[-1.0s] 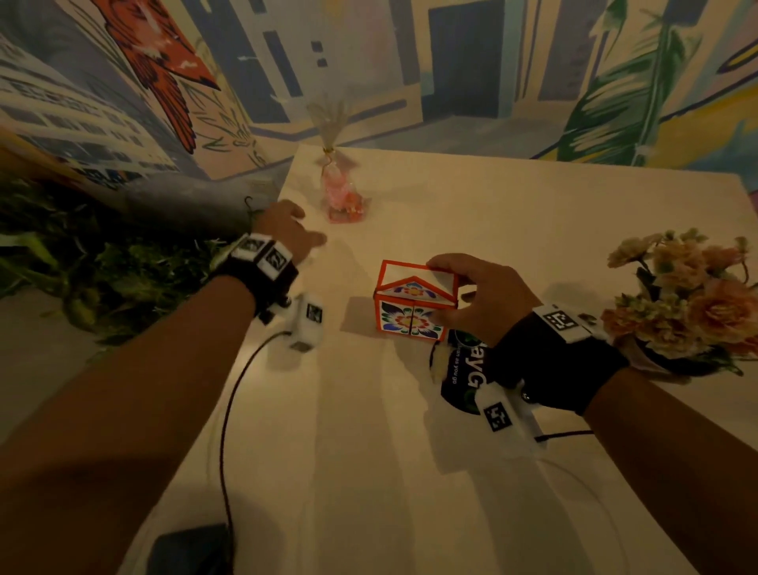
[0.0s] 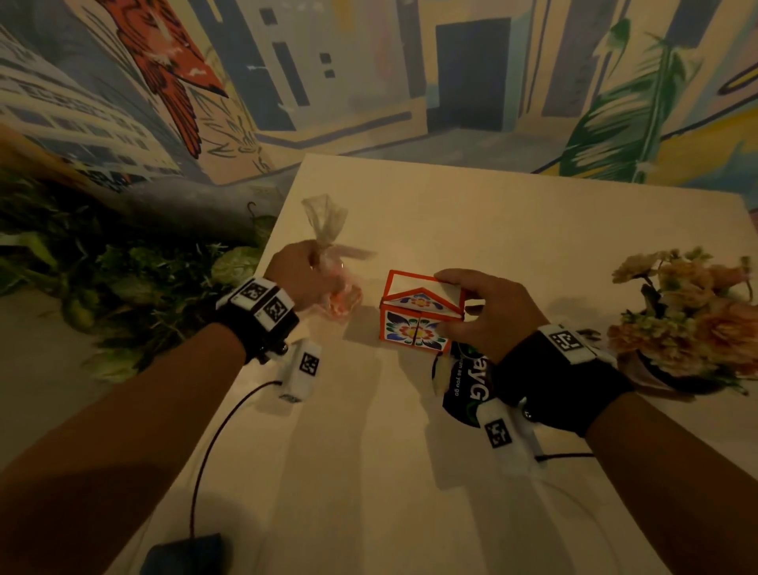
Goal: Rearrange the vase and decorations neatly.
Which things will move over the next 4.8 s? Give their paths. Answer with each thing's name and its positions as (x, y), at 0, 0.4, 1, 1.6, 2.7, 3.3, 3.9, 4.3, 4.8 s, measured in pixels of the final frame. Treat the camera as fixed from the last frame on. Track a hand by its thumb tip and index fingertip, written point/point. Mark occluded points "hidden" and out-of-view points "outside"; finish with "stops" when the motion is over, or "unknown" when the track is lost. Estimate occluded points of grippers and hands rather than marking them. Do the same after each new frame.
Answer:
pink cellophane gift bag: (335, 280) (347, 294) (351, 299) (342, 294) stops
left hand: (348, 285)/(338, 267) (358, 300)/(335, 275) (370, 306)/(345, 290) (329, 312)/(296, 278) (427, 322)/(450, 255) (431, 318)/(450, 267) (490, 369)/(478, 338) (483, 353)/(468, 341) (520, 361)/(505, 322)
right hand: (436, 331)/(436, 276) (440, 332)/(439, 278) (427, 329)/(425, 281) (447, 335)/(462, 254) (490, 355)/(481, 312) (472, 352)/(468, 321) (522, 394)/(516, 342) (513, 364)/(511, 333) (534, 390)/(524, 365)

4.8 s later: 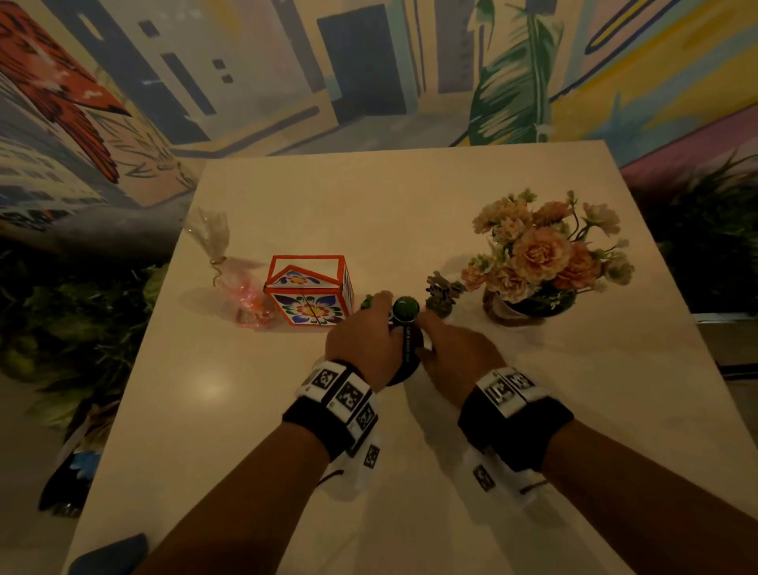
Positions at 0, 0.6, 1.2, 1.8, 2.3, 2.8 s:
vase of peach flowers: (541, 258) (541, 258) (538, 260) (540, 258) (563, 257) (543, 253)
left hand: (403, 318)/(390, 286) (449, 310)/(435, 294) (493, 346)/(470, 317) (513, 354)/(495, 318) (518, 365)/(491, 308) (512, 360)/(484, 300)
right hand: (417, 341)/(411, 321) (531, 366)/(557, 330) (540, 324)/(565, 266) (523, 321)/(546, 269) (533, 319)/(549, 268) (512, 314)/(536, 270)

